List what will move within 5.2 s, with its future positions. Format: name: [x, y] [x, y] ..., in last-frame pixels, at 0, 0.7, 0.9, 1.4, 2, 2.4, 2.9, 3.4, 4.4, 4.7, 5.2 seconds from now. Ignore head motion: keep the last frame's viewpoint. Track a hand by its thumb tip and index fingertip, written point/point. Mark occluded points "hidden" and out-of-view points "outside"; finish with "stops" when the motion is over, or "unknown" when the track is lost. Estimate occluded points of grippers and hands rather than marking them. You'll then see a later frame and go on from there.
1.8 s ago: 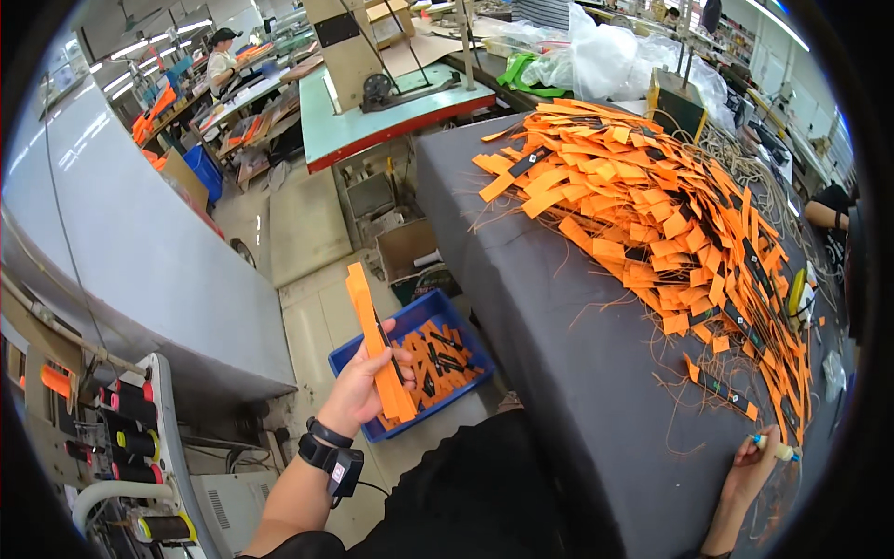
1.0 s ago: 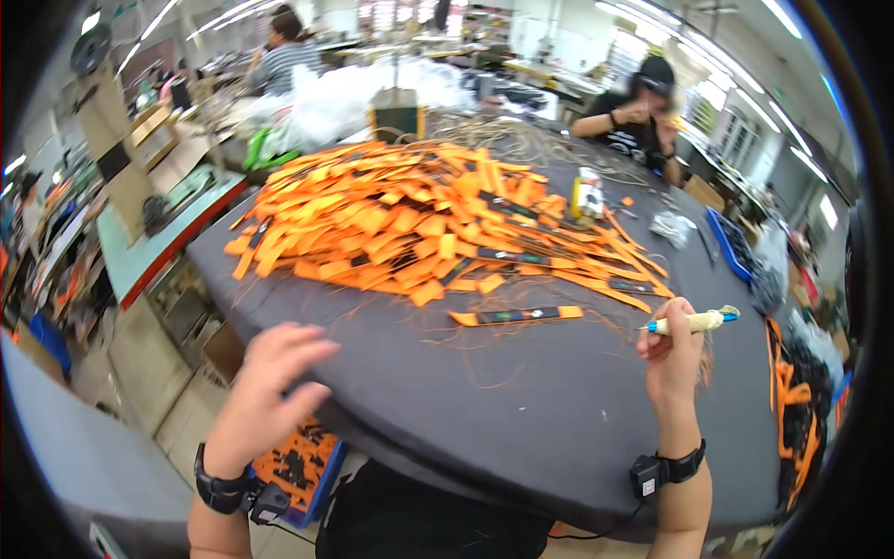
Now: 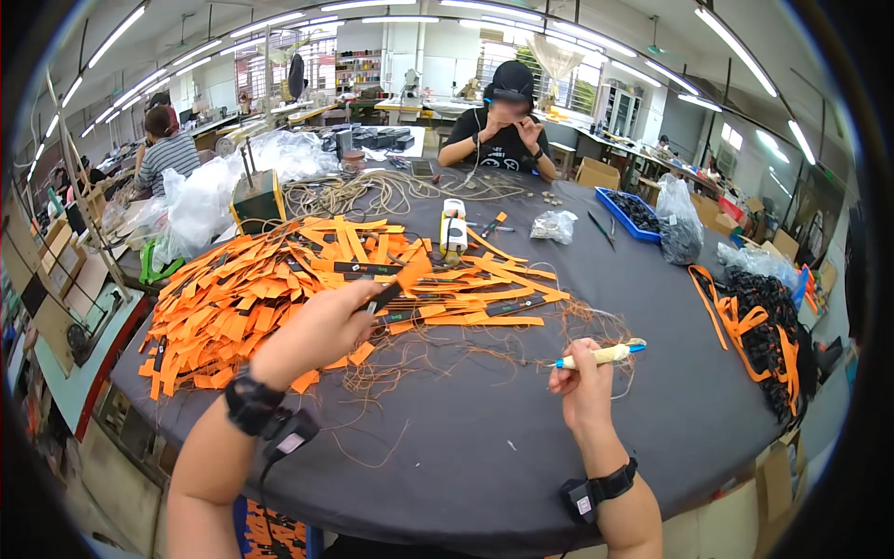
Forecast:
blue heat pen wrapped in tape: [598, 356] [620, 345] [604, 351] [595, 366] [569, 382] [445, 458] [572, 326] [492, 366] [481, 386] [468, 401] [463, 407]
orange strap with black label: [374, 302] [433, 343] [420, 390] [404, 406] [355, 394] [346, 358] [366, 406] [370, 405] [447, 421] stops
left hand: [375, 319]/[378, 305] [426, 355]/[432, 346] [435, 403]/[427, 386] [437, 431]/[430, 412] [400, 409]/[397, 388] [373, 364]/[367, 351] [415, 427]/[420, 399] [408, 431]/[415, 399] [402, 449]/[404, 427] [402, 450]/[399, 437] [399, 438]/[399, 435]
right hand: [578, 340]/[571, 353] [604, 329]/[598, 339] [581, 335]/[578, 348] [565, 350]/[565, 362] [545, 374]/[544, 386] [400, 481]/[396, 489] [548, 315]/[545, 321] [456, 367]/[457, 375] [442, 389]/[446, 397] [423, 411]/[431, 417] [420, 423]/[428, 424]

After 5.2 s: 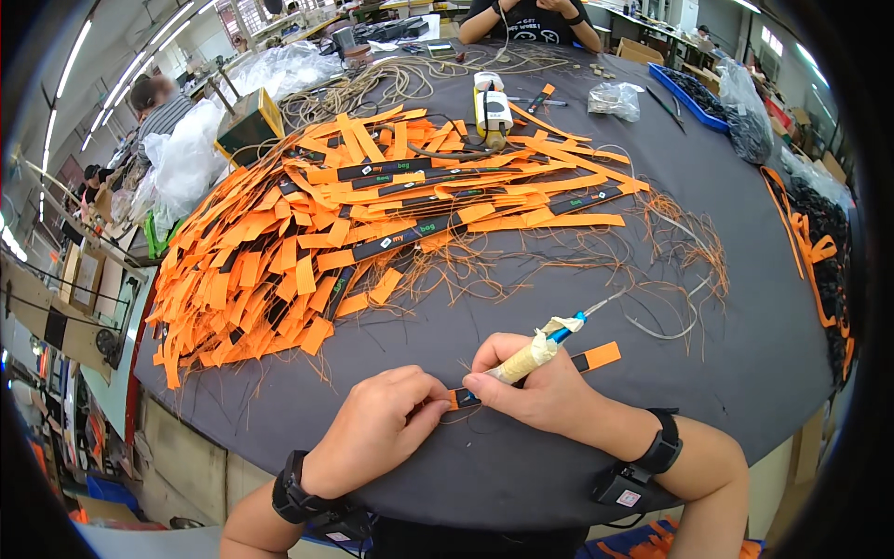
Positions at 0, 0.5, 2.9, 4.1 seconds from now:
left hand: [442, 405]/[441, 401] [442, 404]/[441, 399] [447, 409]/[429, 393] [405, 360]/[397, 356]
right hand: [467, 387]/[480, 384] [467, 391]/[478, 386] [463, 377]/[476, 374] [469, 367]/[482, 372]

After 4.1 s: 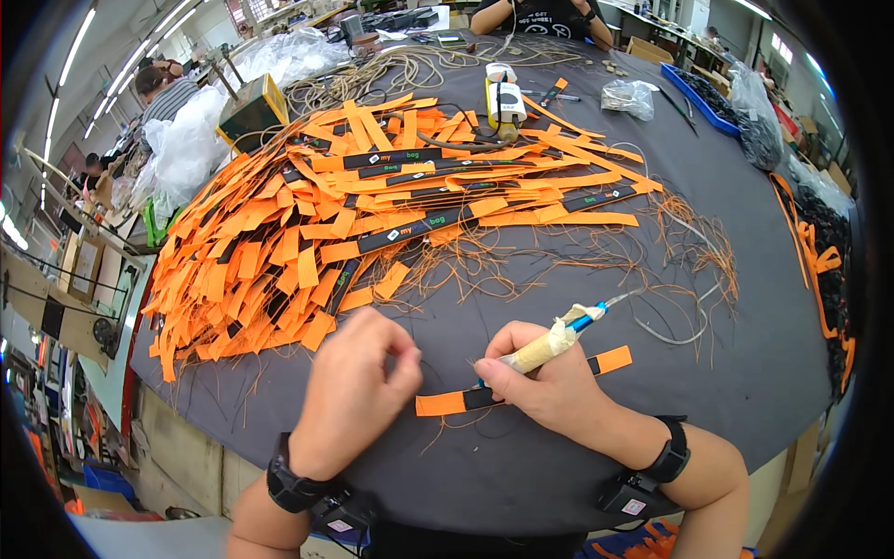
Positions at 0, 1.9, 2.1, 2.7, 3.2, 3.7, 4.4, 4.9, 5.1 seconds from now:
blue heat pen wrapped in tape: [542, 348] [598, 323] [561, 321] [609, 279] [532, 340] [529, 345] [530, 344] [539, 335] [533, 339]
orange strap with black label: [525, 389] [511, 372] [515, 366] [542, 359] [521, 364] stops
left hand: [409, 359]/[402, 355] [435, 389]/[439, 380] [432, 377]/[439, 365] [452, 379]/[452, 364] [452, 391]/[445, 382] [452, 389]/[445, 380] [450, 390]/[441, 382] [440, 377]/[429, 370] [451, 389]/[438, 381]
right hand: [477, 368]/[490, 374] [528, 325]/[529, 337] [498, 332]/[504, 343] [563, 267]/[557, 287] [475, 360]/[488, 365] [471, 367]/[485, 369] [470, 368]/[487, 370] [475, 359]/[490, 362] [473, 362]/[485, 361]

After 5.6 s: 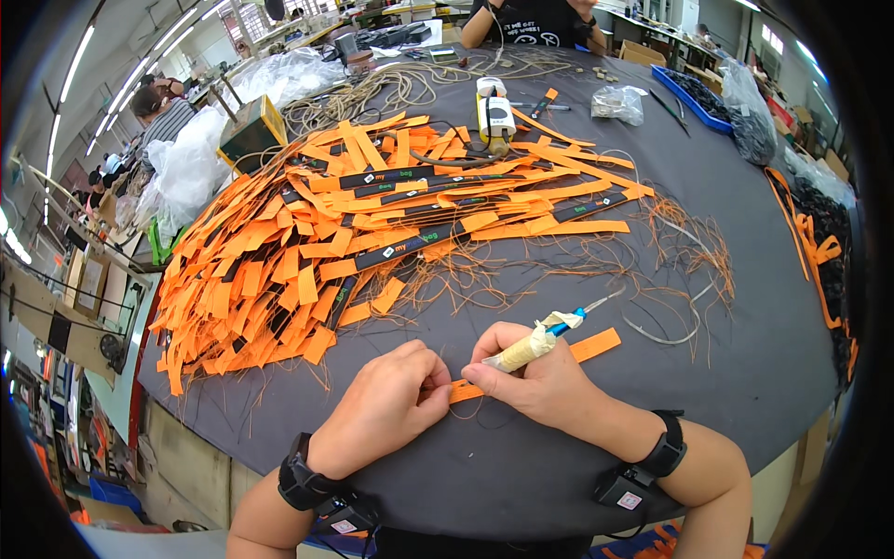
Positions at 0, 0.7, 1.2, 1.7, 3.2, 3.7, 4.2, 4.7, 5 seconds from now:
blue heat pen wrapped in tape: [525, 349] [545, 331] [617, 279] [678, 240] [648, 269] [712, 298] [734, 306] stops
orange strap with black label: [517, 375] [518, 370] [524, 368] [449, 344] hidden hidden hidden hidden hidden
left hand: [448, 390]/[437, 384] [405, 342]/[398, 343] [479, 390]/[470, 358] [375, 360]/[379, 345] [291, 507]/[282, 509] [355, 468]/[406, 414] [491, 244]/[484, 197] [438, 287]/[435, 265] [399, 279]/[402, 239]
right hand: [468, 374]/[480, 372] [481, 346]/[491, 355] [577, 266]/[573, 282] [646, 213]/[634, 228] [615, 250]/[610, 267] [676, 282]/[667, 297] [704, 290]/[696, 303] stops

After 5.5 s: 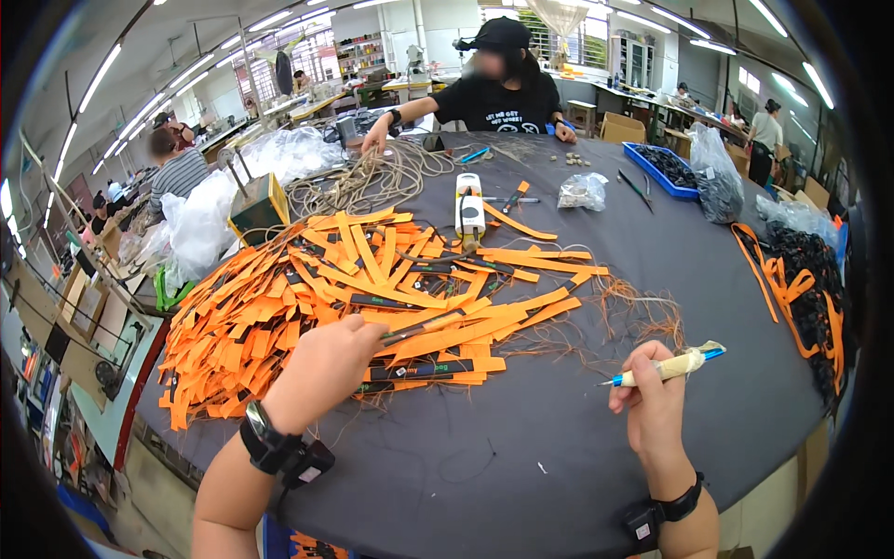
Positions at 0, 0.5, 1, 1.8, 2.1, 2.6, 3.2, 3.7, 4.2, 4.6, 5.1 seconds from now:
blue heat pen wrapped in tape: [666, 368] [639, 382] [605, 372] [579, 397] stops
orange strap with black label: [398, 335] [460, 429] [466, 426] [460, 431] stops
left hand: [373, 350]/[382, 329] [469, 457]/[473, 411] [504, 411]/[512, 395] [503, 415]/[502, 410] [508, 415]/[508, 410] [507, 413]/[506, 410] [506, 410]/[505, 410] [498, 440]/[496, 418] stops
right hand: [638, 353]/[632, 366] [602, 372]/[598, 383] [569, 370]/[569, 382] [529, 406]/[539, 410] [531, 404]/[537, 408] [528, 410]/[536, 412] [525, 411]/[535, 412] [529, 404]/[538, 408] [526, 407]/[536, 410] [533, 404]/[540, 410] [528, 413]/[536, 415]

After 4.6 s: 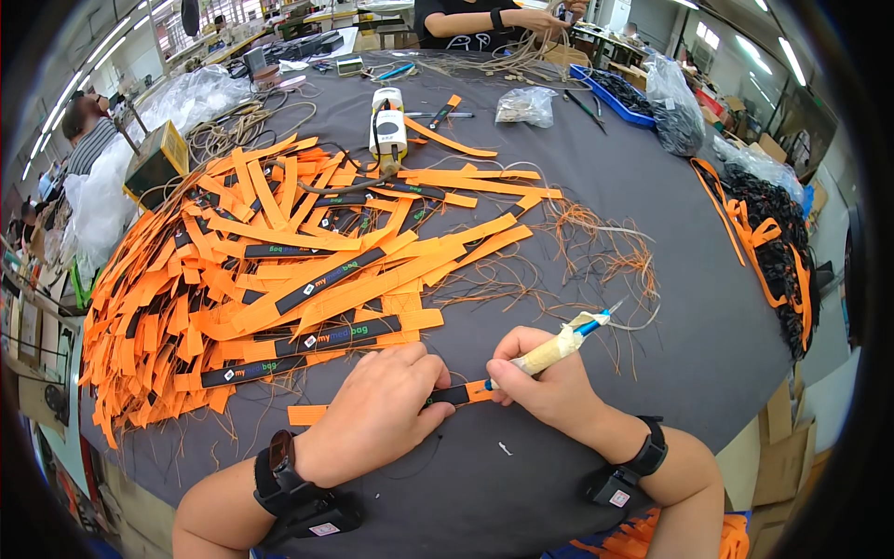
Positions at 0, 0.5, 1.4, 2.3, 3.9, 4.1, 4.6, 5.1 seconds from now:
blue heat pen wrapped in tape: [546, 354] [543, 360] [559, 350] [521, 406] [567, 358] [566, 372] [527, 413] [540, 459]
orange strap with black label: [397, 405] [397, 406] [397, 405] [424, 398] [410, 387] [407, 389] [421, 402] [396, 378]
left hand: [448, 411]/[440, 387] [449, 411]/[439, 387] [448, 410]/[436, 385] [468, 399]/[460, 364] [452, 378]/[448, 349] [453, 379]/[451, 350] [467, 396]/[471, 359] [444, 394]/[456, 354]
right hand: [486, 369]/[495, 374] [482, 381]/[492, 382] [494, 364]/[497, 363] [493, 387]/[484, 368] [513, 352]/[499, 344] [503, 359]/[501, 341] [485, 391]/[489, 375] [478, 446]/[480, 434]

